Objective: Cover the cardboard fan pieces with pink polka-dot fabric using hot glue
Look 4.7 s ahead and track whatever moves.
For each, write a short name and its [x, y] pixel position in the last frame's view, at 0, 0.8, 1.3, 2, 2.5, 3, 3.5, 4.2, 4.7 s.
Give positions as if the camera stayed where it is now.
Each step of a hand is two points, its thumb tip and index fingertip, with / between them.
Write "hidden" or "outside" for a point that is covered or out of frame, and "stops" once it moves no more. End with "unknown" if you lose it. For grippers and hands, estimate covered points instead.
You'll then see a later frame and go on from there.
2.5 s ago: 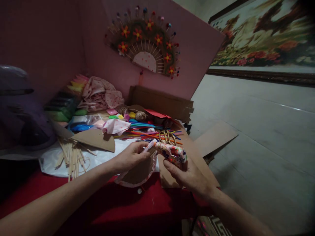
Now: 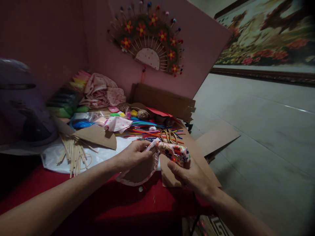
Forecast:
right hand: [166, 160]/[166, 162] [167, 160]/[171, 167] [168, 160]/[173, 167] [168, 160]/[173, 168] [168, 160]/[172, 168] [169, 161]/[171, 167] [168, 164]/[173, 172] [168, 162]/[171, 169] [167, 164]/[171, 172]

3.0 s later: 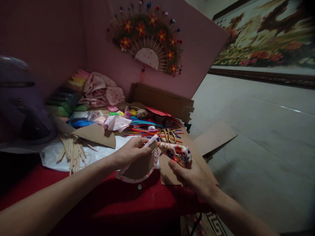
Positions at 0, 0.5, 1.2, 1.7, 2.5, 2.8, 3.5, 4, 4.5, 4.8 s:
floral-patterned hot glue gun: [178, 153] [176, 155] [177, 154] [176, 156] [175, 155] [175, 154] [174, 152] [174, 152] [183, 146] [182, 157]
left hand: [154, 150]/[158, 150] [154, 151]/[157, 150] [155, 150]/[157, 150] [154, 151]/[157, 149] [154, 150]/[156, 149] [154, 150]/[156, 149] [155, 152]/[157, 151] [155, 151]/[156, 150] [153, 147]/[155, 146] [151, 146]/[153, 144]
right hand: [168, 159]/[169, 165] [167, 161]/[171, 169] [167, 160]/[170, 167] [166, 162]/[170, 170] [166, 159]/[169, 169] [166, 160]/[170, 168] [165, 158]/[168, 165] [165, 157]/[167, 164] [174, 150]/[176, 160] [184, 161]/[182, 155]

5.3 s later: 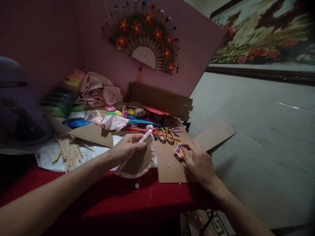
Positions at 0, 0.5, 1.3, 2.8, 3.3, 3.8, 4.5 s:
floral-patterned hot glue gun: [180, 153] [187, 159] stops
left hand: [149, 146]/[152, 143] [150, 145]/[153, 141] [152, 143]/[154, 145] [148, 146]/[153, 142] [151, 147]/[155, 144] [149, 150]/[152, 141] [151, 151]/[157, 140]
right hand: [183, 149]/[181, 147] [154, 144]/[153, 148] [154, 145]/[154, 148] [157, 145]/[152, 147] [156, 144]/[154, 148] [159, 142]/[155, 146] [154, 145]/[153, 147]

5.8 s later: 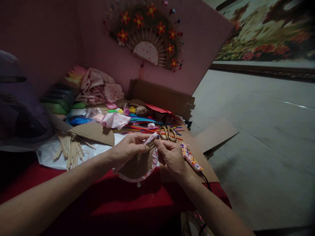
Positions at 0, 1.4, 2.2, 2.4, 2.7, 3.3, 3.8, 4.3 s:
left hand: [152, 150]/[160, 140] [153, 148]/[147, 145] [155, 149]/[150, 148] [154, 150]/[149, 147] [152, 151]/[148, 148] [153, 148]/[149, 147] [154, 148]/[149, 150] [153, 147]/[151, 150]
right hand: [156, 141]/[159, 154] [156, 136]/[155, 141] [157, 142]/[153, 144] [157, 146]/[151, 143] [155, 151]/[148, 141] [161, 136]/[156, 139] [151, 139]/[152, 143] [159, 145]/[152, 138]

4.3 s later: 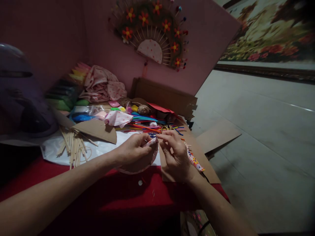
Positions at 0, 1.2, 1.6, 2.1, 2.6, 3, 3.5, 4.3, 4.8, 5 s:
cardboard semicircle with pink fabric edging: [141, 162] [141, 164] [142, 164] [139, 156] [138, 156] [138, 158] [138, 161] [140, 161] [138, 163] [141, 161]
left hand: [156, 146]/[153, 148] [157, 148]/[153, 152] [157, 148]/[155, 151] [152, 142]/[148, 139] [152, 142]/[148, 137] [154, 145]/[150, 139] [152, 147]/[152, 142] [154, 147]/[147, 141] stops
right hand: [162, 144]/[155, 137] [154, 144]/[152, 140] [154, 140]/[153, 142] [156, 126]/[151, 132] [151, 136]/[151, 136] [155, 138]/[154, 140] [155, 141]/[152, 143] [154, 137]/[155, 143] [153, 139]/[153, 145] [158, 136]/[152, 144]

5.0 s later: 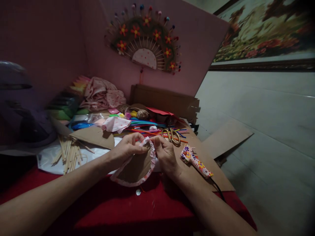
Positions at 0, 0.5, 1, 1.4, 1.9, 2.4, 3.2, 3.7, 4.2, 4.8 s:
cardboard semicircle with pink fabric edging: [136, 167] [136, 168] [135, 169] [138, 165] [139, 161] [136, 161] [139, 158] [136, 159] [139, 160] [140, 162]
left hand: [150, 150]/[143, 143] [150, 153]/[145, 146] [151, 153]/[145, 147] [150, 150]/[144, 142] [148, 144]/[147, 143] [147, 143]/[145, 141] [147, 141]/[145, 139] [146, 141]/[144, 139] [149, 143]/[147, 141] [150, 146]/[146, 143]
right hand: [154, 138]/[149, 147] [153, 135]/[154, 147] [143, 146]/[152, 150] [162, 131]/[152, 144] [156, 134]/[156, 142] [147, 140]/[151, 148] [154, 136]/[150, 146] [143, 146]/[147, 147] [156, 133]/[149, 139] [153, 138]/[155, 144]

